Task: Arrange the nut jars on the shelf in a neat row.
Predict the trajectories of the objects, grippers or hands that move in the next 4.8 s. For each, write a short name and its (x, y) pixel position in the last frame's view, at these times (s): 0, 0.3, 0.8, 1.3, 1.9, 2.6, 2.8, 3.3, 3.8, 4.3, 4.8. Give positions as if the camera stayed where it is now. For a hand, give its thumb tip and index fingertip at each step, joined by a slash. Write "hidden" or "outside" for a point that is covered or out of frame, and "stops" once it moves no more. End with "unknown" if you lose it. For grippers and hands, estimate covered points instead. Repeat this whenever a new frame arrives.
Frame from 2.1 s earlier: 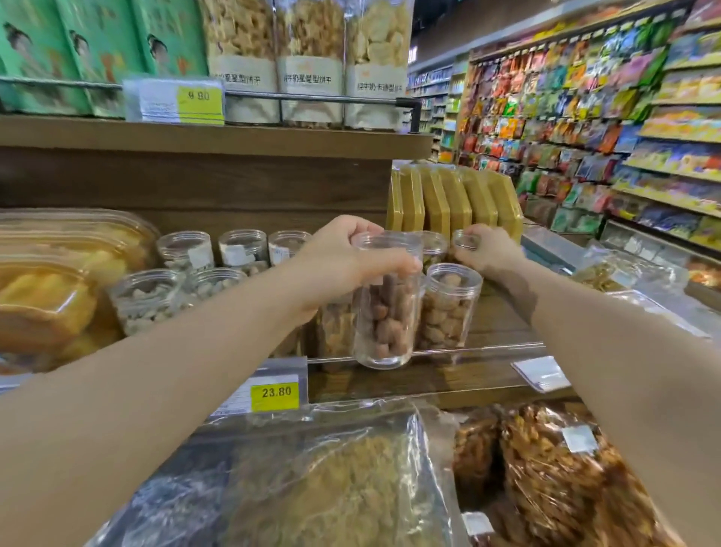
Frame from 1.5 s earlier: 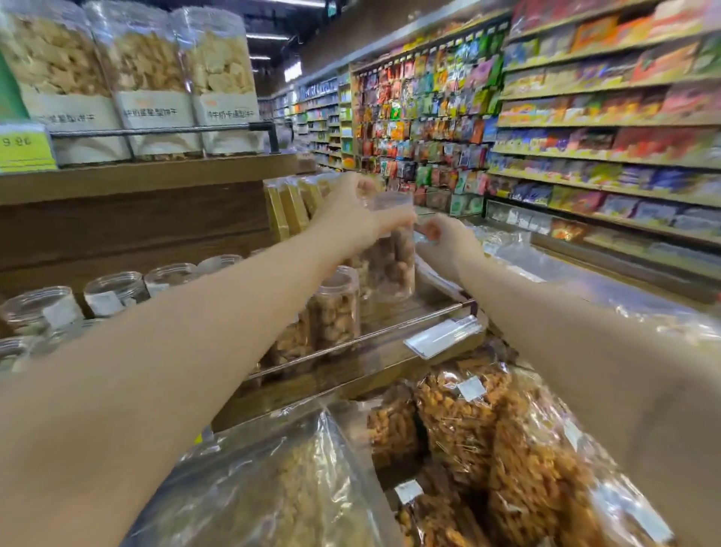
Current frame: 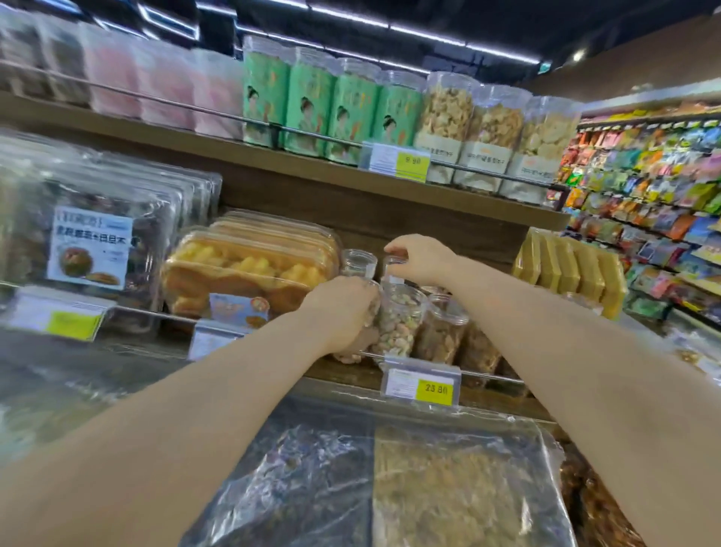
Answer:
right hand: (386, 269)/(384, 248) (363, 266)/(355, 245) (359, 272)/(354, 244) (375, 260)/(381, 239) (393, 276)/(390, 263) (362, 305)/(353, 276) (357, 298)/(351, 277) (363, 307)/(356, 278) (403, 281)/(399, 267) (394, 311)/(409, 297) (399, 322)/(392, 283)

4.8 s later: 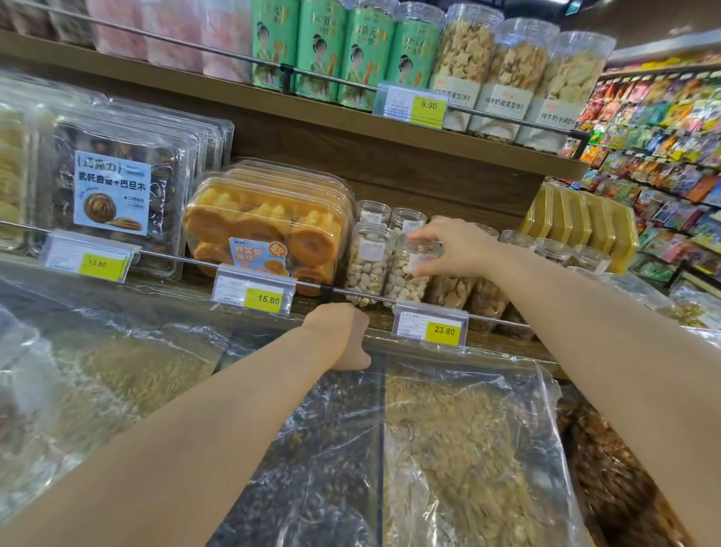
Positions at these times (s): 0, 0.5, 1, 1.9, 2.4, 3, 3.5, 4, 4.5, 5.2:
left hand: (366, 351)/(357, 329) (382, 321)/(378, 308) (437, 264)/(436, 240) (435, 264)/(438, 239) (421, 269)/(438, 239) (419, 268)/(439, 236) (426, 272)/(439, 236) (478, 267)/(471, 248) (473, 265)/(474, 246) (473, 266)/(470, 250)
right hand: (411, 268)/(405, 232) (420, 247)/(428, 215) (465, 219)/(468, 210) (444, 224)/(440, 210) (470, 267)/(457, 240) (464, 272)/(456, 238) (459, 284)/(459, 230) (492, 223)/(496, 218) (477, 240)/(477, 231) (478, 241)/(472, 227)

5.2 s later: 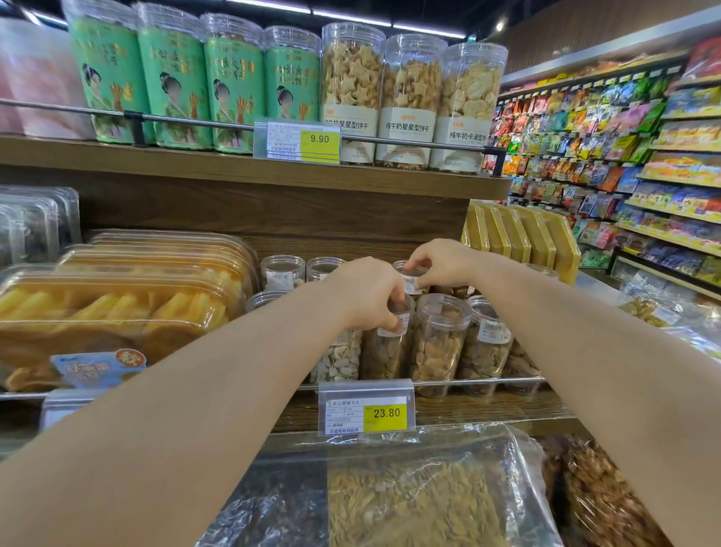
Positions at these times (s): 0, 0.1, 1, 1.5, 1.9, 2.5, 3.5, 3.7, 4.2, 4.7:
left hand: (405, 322)/(400, 300) (406, 321)/(401, 300) (407, 323)/(402, 301) (406, 323)/(403, 299) (407, 323)/(403, 301) (467, 323)/(461, 295) (461, 323)/(458, 300) (462, 324)/(458, 303) (467, 328)/(462, 302) (509, 320)/(497, 306)
right hand: (412, 283)/(403, 266) (413, 282)/(401, 265) (455, 325)/(429, 301) (440, 335)/(432, 305) (431, 339)/(427, 293) (484, 267)/(472, 246) (477, 276)/(466, 255) (490, 299)/(481, 285) (494, 328)/(484, 297) (513, 275)/(502, 255)

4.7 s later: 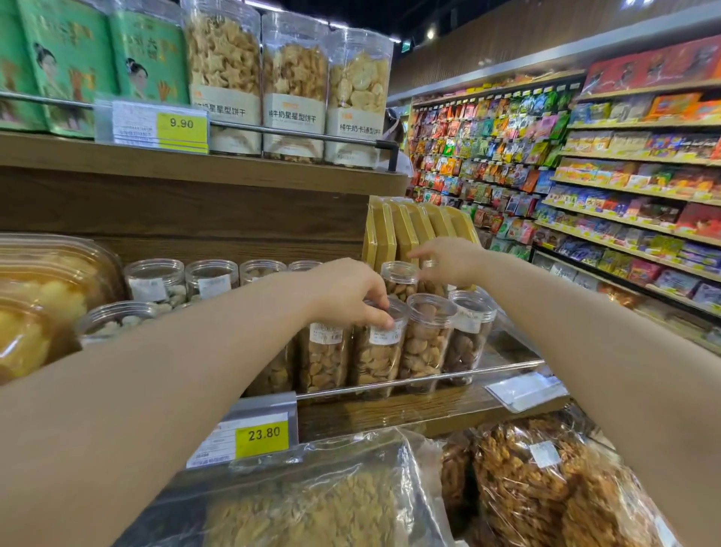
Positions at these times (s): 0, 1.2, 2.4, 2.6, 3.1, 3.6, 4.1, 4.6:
left hand: (396, 321)/(390, 306) (396, 320)/(390, 304) (397, 320)/(391, 303) (397, 322)/(392, 306) (397, 321)/(392, 305) (397, 321)/(393, 306) (435, 318)/(433, 301) (432, 318)/(430, 306)
right hand: (414, 273)/(405, 252) (391, 276)/(386, 258) (402, 268)/(399, 254) (441, 302)/(411, 277) (412, 318)/(418, 299) (433, 332)/(416, 288) (453, 260)/(455, 252) (418, 277)/(421, 268)

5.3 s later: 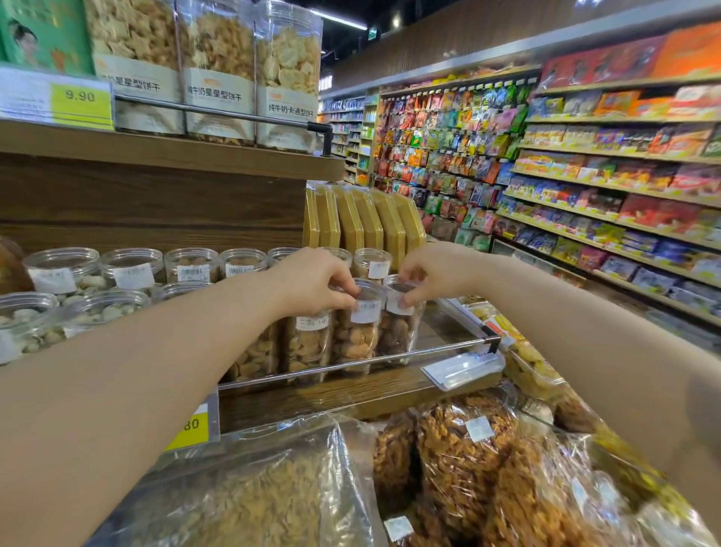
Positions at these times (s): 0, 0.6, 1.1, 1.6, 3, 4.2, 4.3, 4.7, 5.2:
clear jar of dark brown nuts: (400, 320) (397, 323) (388, 331) stops
clear jar of round tan nuts: (358, 327) (358, 329) (341, 335) (341, 335) (341, 335) (350, 328) (354, 328) (356, 328) (341, 316)
clear jar of almonds: (308, 341) (308, 341) (308, 341) (308, 341) hidden (309, 338) (310, 339) (302, 332) (294, 324)
clear jar of almonds: (256, 355) (256, 355) (256, 355) (256, 355) (239, 337) (238, 294) stops
clear jar of brown nuts: (180, 294) (180, 294) (180, 294) (180, 294) (176, 340) (187, 293) stops
left hand: (362, 302)/(363, 291) (362, 300)/(363, 289) (174, 321)/(175, 320) (9, 436)/(21, 379) (181, 325)/(186, 283) (332, 324)/(338, 284) (329, 320)/(334, 286) (321, 310)/(325, 282) (313, 298)/(312, 272)
right hand: (396, 304)/(401, 286) (394, 311)/(380, 271) (301, 304)/(296, 281) (39, 445)/(88, 401) (262, 322)/(246, 284) (364, 324)/(358, 284) (365, 321)/(360, 284) (361, 316)/(362, 292) (348, 297)/(348, 273)

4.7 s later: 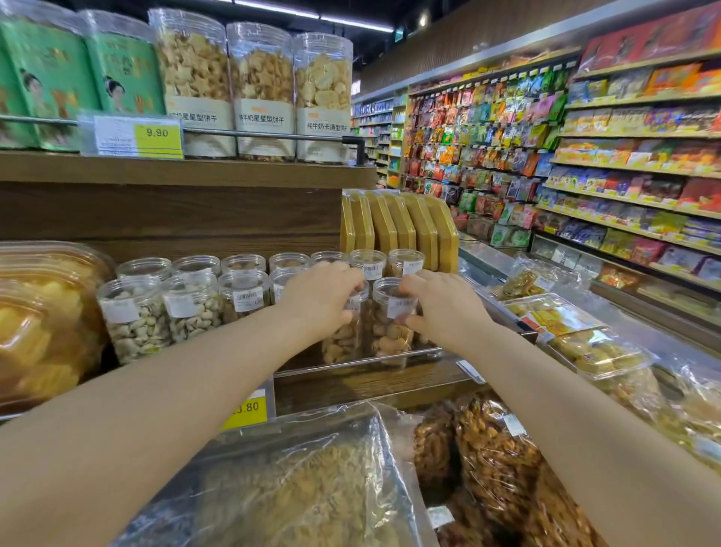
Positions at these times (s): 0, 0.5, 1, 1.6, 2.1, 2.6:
clear jar of dark brown nuts: (420, 324) (418, 325) (430, 311) (415, 302) stops
clear jar of round tan nuts: (392, 321) (378, 311) (376, 303) stops
left hand: (359, 307)/(362, 281) (352, 297)/(350, 273) (370, 288)/(371, 255) (390, 290)/(393, 269) (387, 263)/(380, 254) (375, 267)/(361, 243)
right hand: (396, 312)/(397, 289) (384, 295)/(383, 272) (405, 298)/(406, 254) (414, 295)/(405, 260) (413, 260)/(408, 253) (393, 272)/(394, 249)

